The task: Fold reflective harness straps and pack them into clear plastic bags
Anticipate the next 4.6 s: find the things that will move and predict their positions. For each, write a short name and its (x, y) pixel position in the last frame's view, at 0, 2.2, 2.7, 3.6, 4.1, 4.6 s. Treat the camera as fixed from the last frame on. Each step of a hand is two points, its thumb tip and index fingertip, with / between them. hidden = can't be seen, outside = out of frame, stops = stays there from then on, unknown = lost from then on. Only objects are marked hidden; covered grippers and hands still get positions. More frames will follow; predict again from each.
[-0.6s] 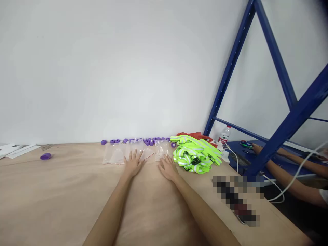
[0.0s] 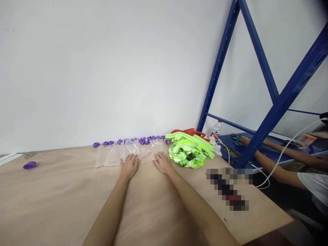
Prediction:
neon green reflective harness: (189, 141) (179, 137) (194, 80) (162, 98) (128, 126) (104, 190)
left hand: (137, 159)/(138, 156) (140, 162)/(138, 157) (142, 155)/(141, 151) (110, 172)/(107, 167) unknown
right hand: (154, 160)/(154, 155) (181, 132)/(183, 131) (195, 38)/(204, 56) (193, 23)/(189, 24) (206, 115)/(203, 113) (175, 174)/(173, 175)

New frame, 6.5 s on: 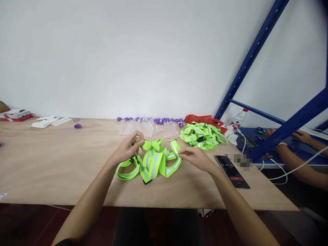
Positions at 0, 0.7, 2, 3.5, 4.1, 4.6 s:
neon green reflective harness: (153, 161) (156, 164) (154, 131) (145, 131) (147, 131) (149, 127)
left hand: (146, 140)/(143, 141) (144, 151)/(146, 149) (132, 113)/(133, 114) (142, 110)/(145, 109) (139, 116)/(143, 115) (132, 112)/(136, 112)
right hand: (178, 155)/(177, 155) (167, 148)/(161, 142) (183, 122)/(186, 126) (154, 132)/(157, 135) (175, 114)/(174, 115) (181, 116)/(180, 111)

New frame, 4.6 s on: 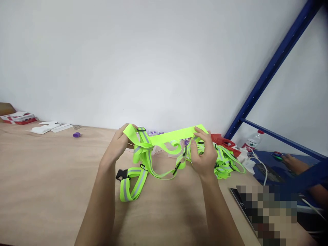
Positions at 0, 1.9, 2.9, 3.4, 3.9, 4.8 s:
neon green reflective harness: (154, 152) (162, 156) (160, 171) (161, 158) (163, 155) (162, 155)
left hand: (135, 131)/(139, 130) (170, 151)/(177, 131) (157, 141)/(154, 139) (144, 132)/(140, 127) (148, 127)/(155, 129) (141, 126)/(151, 137)
right hand: (193, 141)/(193, 135) (160, 153)/(163, 161) (162, 156)/(163, 151) (187, 149)/(184, 137) (191, 141)/(188, 144) (190, 144)/(179, 147)

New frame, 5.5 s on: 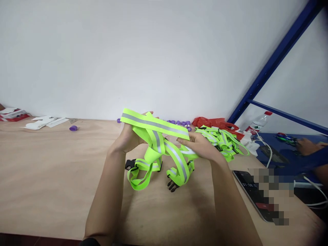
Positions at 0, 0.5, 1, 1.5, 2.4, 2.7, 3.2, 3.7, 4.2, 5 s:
neon green reflective harness: (159, 145) (159, 148) (160, 151) (159, 147) (166, 152) (167, 159) (177, 161) (179, 151) (179, 143) (171, 145)
left hand: (135, 109)/(153, 113) (144, 114)/(158, 118) (148, 124)/(151, 133) (144, 112)/(160, 120) (142, 133)/(144, 127) (160, 144)/(162, 136) (179, 152)/(179, 137) (163, 125)/(168, 124) (155, 120)/(153, 127) (79, 114)/(72, 94)
right hand: (177, 140)/(175, 141) (181, 138)/(187, 148) (178, 136)/(174, 147) (167, 148)/(161, 131) (205, 121)/(204, 134) (210, 123)/(208, 135) (236, 118)/(226, 137) (256, 116)/(244, 117) (230, 127)/(238, 112) (292, 117)/(279, 121)

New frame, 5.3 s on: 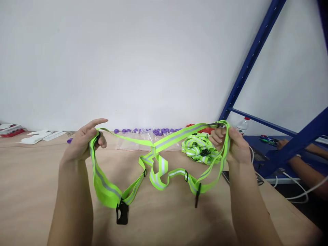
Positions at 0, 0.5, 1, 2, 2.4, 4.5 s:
neon green reflective harness: (158, 159) (153, 172) (154, 183) (162, 191) (167, 189) (166, 233)
left hand: (97, 128)/(106, 121) (43, 117)/(58, 128) (43, 130)/(52, 133) (140, 122)/(144, 118) (171, 149)/(177, 146) outside
right hand: (229, 128)/(224, 136) (255, 157)/(245, 145) (261, 152)/(253, 148) (201, 162)/(190, 161) (182, 151)/(172, 141) outside

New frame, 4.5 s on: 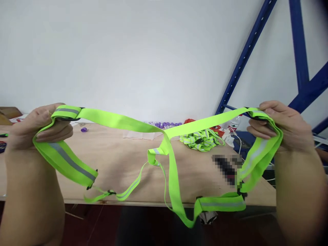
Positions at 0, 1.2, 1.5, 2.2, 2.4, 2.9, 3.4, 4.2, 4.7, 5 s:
neon green reflective harness: (164, 150) (154, 156) (149, 159) (151, 160) (148, 157) (146, 161) (149, 162) stops
left hand: (51, 112)/(57, 121) (149, 184)/(153, 170) (143, 180)/(146, 167) (133, 172)/(135, 166) (132, 164)/(136, 158) (142, 177)/(141, 164) (151, 182)/(148, 170) (150, 187)/(149, 171) stops
right hand: (260, 111)/(261, 109) (181, 131)/(179, 128) (207, 175)/(191, 167) (202, 172)/(195, 160) (170, 152)/(163, 151) (151, 152)/(144, 151) (151, 157)/(151, 159) (150, 167)/(149, 163) (152, 166)/(155, 165) (158, 159)/(157, 158)

